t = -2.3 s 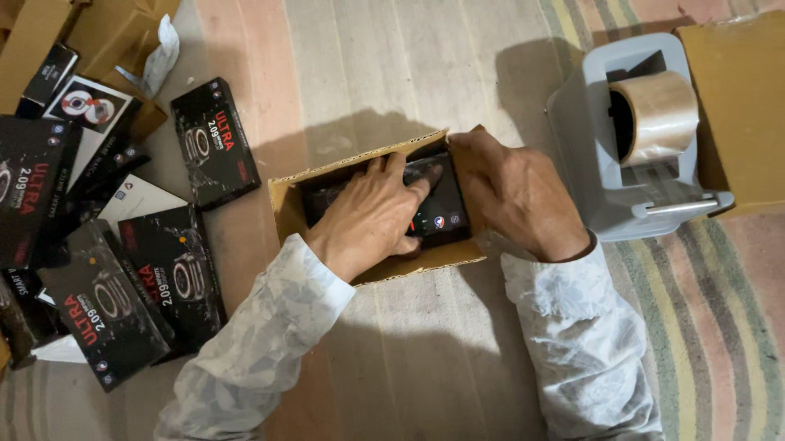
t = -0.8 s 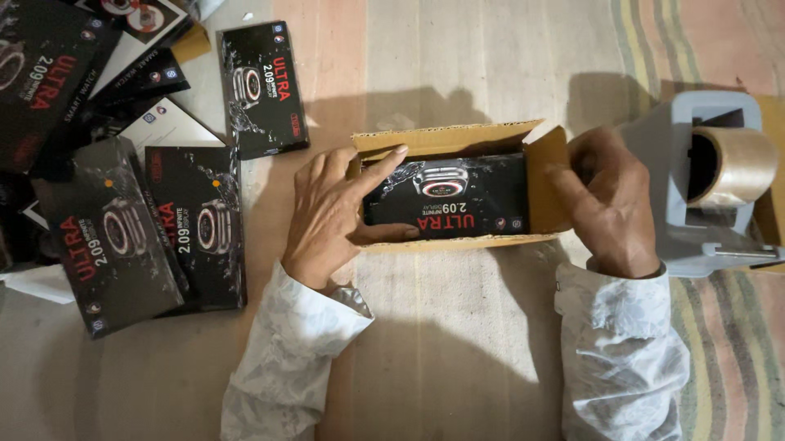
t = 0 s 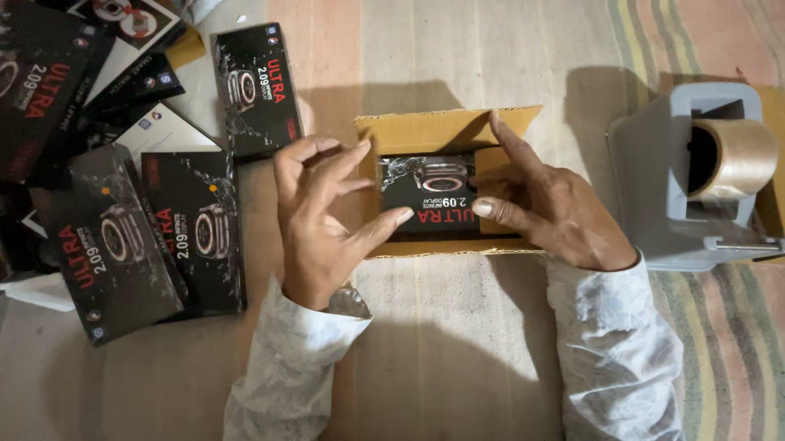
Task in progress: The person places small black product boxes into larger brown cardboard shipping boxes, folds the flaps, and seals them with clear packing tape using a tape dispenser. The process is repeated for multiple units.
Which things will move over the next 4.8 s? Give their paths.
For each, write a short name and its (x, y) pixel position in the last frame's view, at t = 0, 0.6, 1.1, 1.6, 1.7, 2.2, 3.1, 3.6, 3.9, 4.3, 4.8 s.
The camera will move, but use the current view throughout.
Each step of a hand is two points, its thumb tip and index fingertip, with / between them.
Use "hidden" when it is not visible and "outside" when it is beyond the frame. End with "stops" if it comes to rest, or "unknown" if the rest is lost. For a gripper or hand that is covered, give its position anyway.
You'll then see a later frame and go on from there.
brown cardboard shipping box: (444, 186) (451, 184) (455, 196) (491, 170) (501, 174) (543, 149) (533, 168) (538, 163) (535, 163) stops
strip of clear packing tape: hidden hidden hidden hidden hidden hidden (759, 205) (783, 224) (764, 249) (752, 264) (727, 274)
left hand: (410, 214)/(362, 148) (403, 169)/(368, 138) (446, 223)/(418, 168) (445, 216)/(481, 162) (479, 229)/(502, 161) (579, 234)/(593, 158) (703, 253)/(625, 151) (702, 256)/(626, 147) (694, 257)/(625, 147) stops
right hand: (480, 207)/(499, 117) (492, 208)/(516, 121) (508, 187)/(509, 172) (555, 177)/(565, 196) (568, 183)/(578, 203) (630, 155)/(637, 177) outside outside outside outside (762, 283)/(749, 268)

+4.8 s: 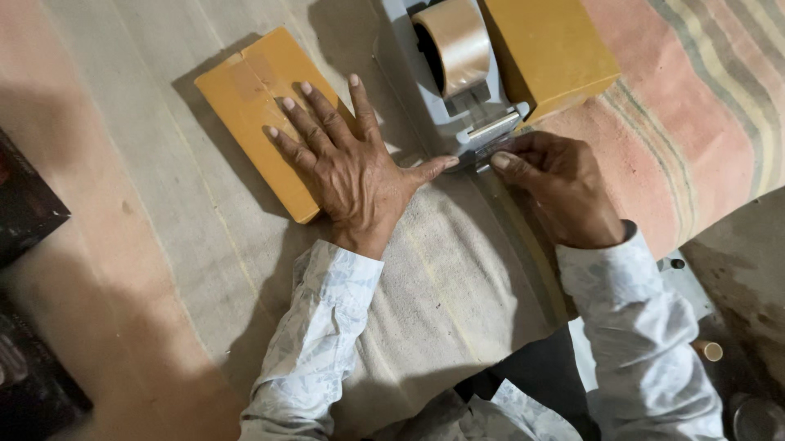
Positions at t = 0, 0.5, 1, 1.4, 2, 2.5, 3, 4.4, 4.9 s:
brown cardboard shipping box: (272, 123) (279, 126) (282, 94) (284, 97) (280, 105) (274, 106) (283, 113) (284, 151) (277, 155)
strip of clear packing tape: (481, 159) (461, 186) (90, 166) (126, 140) (46, 220) stops
left hand: (450, 159)/(347, 75) (436, 166)/(328, 86) (354, 165)/(331, 144) (357, 165)/(334, 141) (360, 170)/(337, 149) (363, 168)/(344, 150) (234, 120)/(197, 90) (219, 111)/(211, 113) (239, 111)/(214, 118)
right hand: (498, 158)/(493, 148) (491, 185)/(494, 183) (321, 89)/outside (291, 73)/(319, 6) (299, 93)/(341, 46) (264, 129)/(255, 68) (261, 86)/(271, 8) (252, 163)/(242, 93) (249, 110)/(276, 55)

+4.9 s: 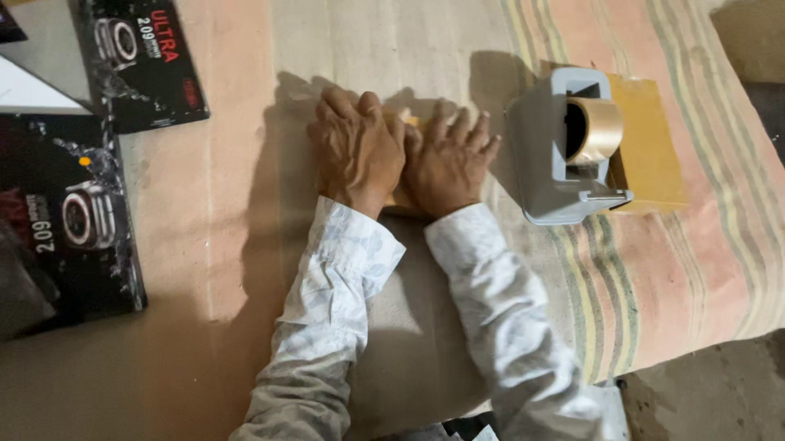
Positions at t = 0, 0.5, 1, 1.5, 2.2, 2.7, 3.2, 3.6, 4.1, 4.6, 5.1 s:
brown cardboard shipping box: (405, 165) (415, 163) (415, 185) (400, 181) (434, 163) (433, 148) (452, 144) (422, 201) (428, 198) (426, 196) (432, 202)
strip of clear packing tape: (412, 148) (412, 148) (412, 148) (414, 171) (442, 158) (468, 135) (528, 83) (480, 144) (458, 172) (464, 163) (474, 185)
left hand: (400, 118)/(368, 112) (392, 100)/(338, 88) (392, 109)/(370, 105) (388, 95)/(367, 106) (429, 181)/(367, 60) (436, 145)/(376, 105) (300, 104)/(369, 138) (411, 167)/(387, 136) (426, 171)/(383, 135) (415, 156)/(386, 150) (402, 146)/(381, 148)
right hand: (409, 122)/(451, 93) (438, 130)/(475, 135) (461, 182)/(476, 156) (408, 147)/(415, 133) (462, 131)/(509, 114) (465, 130)/(504, 114) (576, 126)/(522, 120) (429, 177)/(460, 135) (440, 163)/(462, 148) (437, 154)/(457, 144) (472, 142)/(473, 155)

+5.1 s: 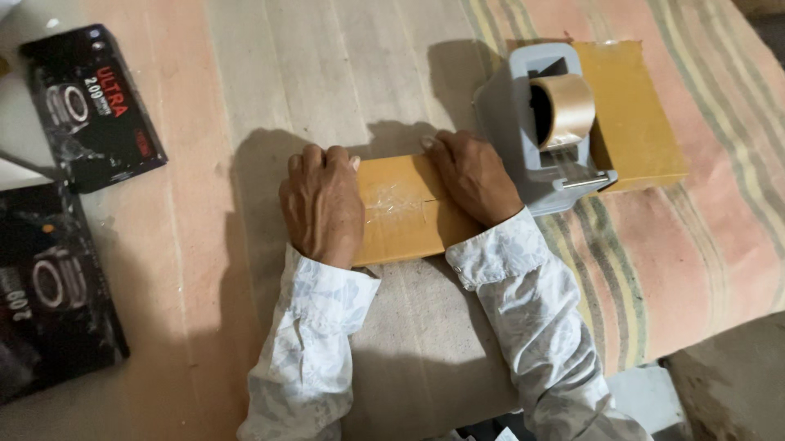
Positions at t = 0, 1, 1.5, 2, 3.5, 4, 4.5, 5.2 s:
brown cardboard shipping box: (399, 208) (783, 59) (664, 106) hidden hidden hidden hidden hidden
black ULTRA smartwatch box: (92, 108) (92, 108) (92, 108) (92, 108) (323, 163) (326, 156) stops
strip of clear packing tape: (395, 203) outside (665, 103) hidden hidden hidden hidden hidden
left hand: (354, 159)/(337, 164) (281, 142)/(288, 152) (279, 140)/(280, 146) (273, 117)/(288, 144) (115, 136)/(118, 132) outside outside outside
right hand: (424, 141)/(433, 151) outside (732, 105)/(710, 136) (489, 35)/(499, 20) (344, 173)/(344, 163) (242, 241)/(250, 237) (247, 246)/(254, 240) (295, 195)/(306, 196)

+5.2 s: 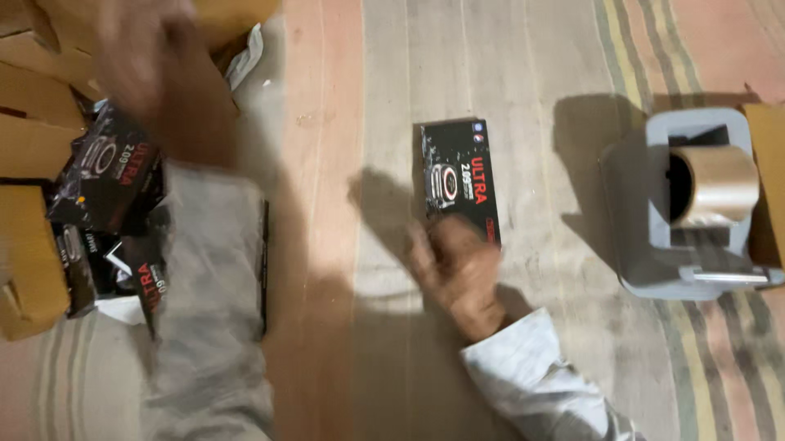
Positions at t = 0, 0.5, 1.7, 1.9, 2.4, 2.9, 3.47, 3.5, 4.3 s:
black ULTRA smartwatch box: (457, 190) (482, 173) (464, 225) (471, 218) (444, 230) (413, 230) (416, 232) (417, 232) (403, 235)
brown cardboard shipping box: (215, 18) (371, 198) (462, 214) (467, 210) (460, 220) (456, 214) (463, 215) stops
left hand: (207, 34)/(199, 38) (289, 230)/(289, 252) (383, 204)/(382, 225) (381, 217)/(383, 226) (389, 229)/(387, 195) (379, 226)/(386, 214) (381, 227)/(389, 219) stops
right hand: (413, 232)/(423, 233) (496, 192)/(508, 187) (529, 207)/(538, 164) (545, 233)/(554, 188) (536, 217)/(528, 200) (420, 246)/(418, 228) (415, 239)/(410, 206) (417, 238)/(412, 207) (403, 239)/(411, 217)

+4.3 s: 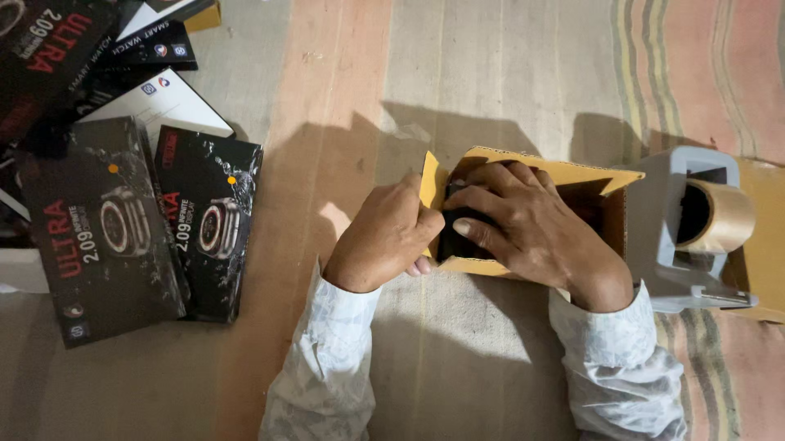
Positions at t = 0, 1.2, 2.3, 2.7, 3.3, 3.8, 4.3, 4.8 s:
black ULTRA smartwatch box: (472, 223) (519, 205) (488, 217) (515, 221) (515, 221) (515, 221) hidden hidden
brown cardboard shipping box: (530, 214) (514, 236) (501, 212) (503, 197) (498, 211) (485, 223) (488, 225) (533, 253)
left hand: (436, 211)/(426, 209) (432, 208)/(422, 217) (442, 193)/(409, 186) (450, 203)/(449, 166) (443, 300)/(461, 192) (452, 210)/(444, 129) (490, 260)/(478, 179) (564, 344)/(548, 200)
right hand: (456, 228)/(453, 207) (552, 170)/(530, 156) (538, 220)/(548, 196) (586, 183)/(579, 151) (542, 225)/(583, 147) (549, 207)/(537, 192) (515, 253)/(552, 207) (650, 247)/(659, 223)

